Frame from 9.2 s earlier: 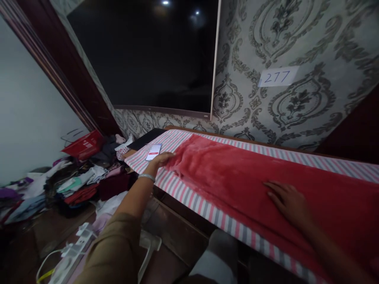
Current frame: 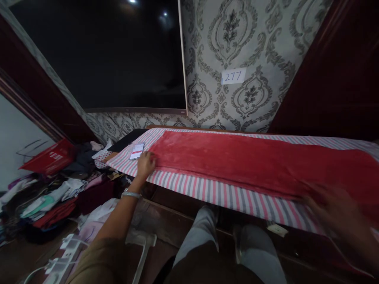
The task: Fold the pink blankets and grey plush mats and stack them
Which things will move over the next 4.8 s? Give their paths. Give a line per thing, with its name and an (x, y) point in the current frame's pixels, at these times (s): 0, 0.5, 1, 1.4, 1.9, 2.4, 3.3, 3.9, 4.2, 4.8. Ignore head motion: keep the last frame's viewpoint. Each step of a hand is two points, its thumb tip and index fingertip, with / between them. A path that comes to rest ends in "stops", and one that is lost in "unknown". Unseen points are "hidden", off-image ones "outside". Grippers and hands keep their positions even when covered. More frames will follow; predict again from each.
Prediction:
pink plush blanket: (255, 163) (252, 158) (252, 157) (248, 159) (250, 158) (246, 158) (248, 158) (247, 157) (244, 158) (231, 148)
left hand: (156, 160)/(157, 156) (172, 166)/(177, 163) (173, 169)/(176, 164) (172, 170)/(175, 168) (172, 171)/(175, 167) (188, 171)/(191, 171) (169, 166)/(170, 168) unknown
right hand: (296, 191)/(290, 178) (238, 179)/(231, 174) (239, 179)/(234, 176) (241, 180)/(237, 180) (241, 181)/(235, 176) (227, 176)/(218, 173) (226, 179)/(222, 178) (226, 179)/(222, 178) (225, 178)/(222, 177) (227, 174)/(222, 171)

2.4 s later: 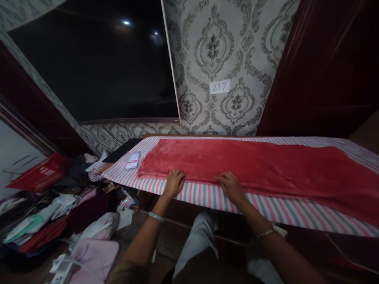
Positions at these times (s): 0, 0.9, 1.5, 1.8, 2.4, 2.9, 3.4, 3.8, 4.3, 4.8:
pink plush blanket: (237, 161) (239, 160) (237, 160) (234, 160) (222, 152) (238, 159) (238, 161) (239, 161) (234, 159) (225, 157)
left hand: (183, 178)/(186, 177) (164, 173)/(165, 175) unknown
right hand: (220, 180)/(212, 177) (220, 182)/(216, 182) (220, 182)/(217, 182) (219, 182)/(216, 181) (220, 177)/(215, 175) (218, 181)/(214, 175) (218, 181)/(214, 177) (216, 182)/(211, 178) (207, 178)/(203, 169) (239, 175)/(231, 172)

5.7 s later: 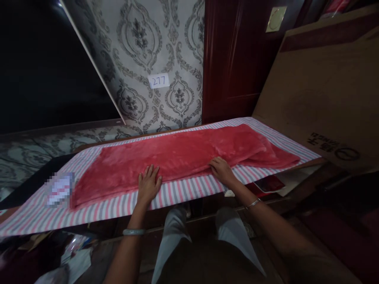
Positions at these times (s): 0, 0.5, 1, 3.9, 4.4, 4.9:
left hand: (159, 177)/(158, 168) (159, 177)/(158, 168) (160, 177)/(159, 168) (43, 218)/(35, 217) unknown
right hand: (212, 166)/(207, 166) (208, 167)/(207, 168) (205, 172)/(203, 172) (192, 181)/(188, 171) (196, 173)/(186, 169) (197, 174)/(188, 170)

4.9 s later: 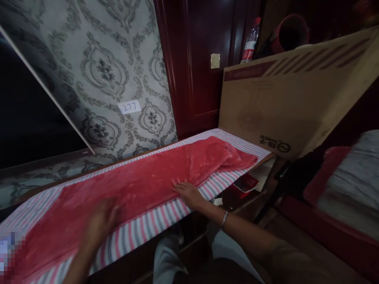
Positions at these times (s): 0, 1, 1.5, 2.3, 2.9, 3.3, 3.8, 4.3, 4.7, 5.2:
left hand: (130, 204)/(128, 199) (160, 196)/(162, 191) stops
right hand: (181, 194)/(171, 191) (221, 156)/(222, 150) (223, 156)/(225, 152) (188, 166)/(182, 163) (210, 142)/(210, 137) (221, 127)/(220, 118) (219, 162)/(218, 161) (228, 147)/(226, 147) (255, 138)/(254, 135) (256, 135)/(257, 130)

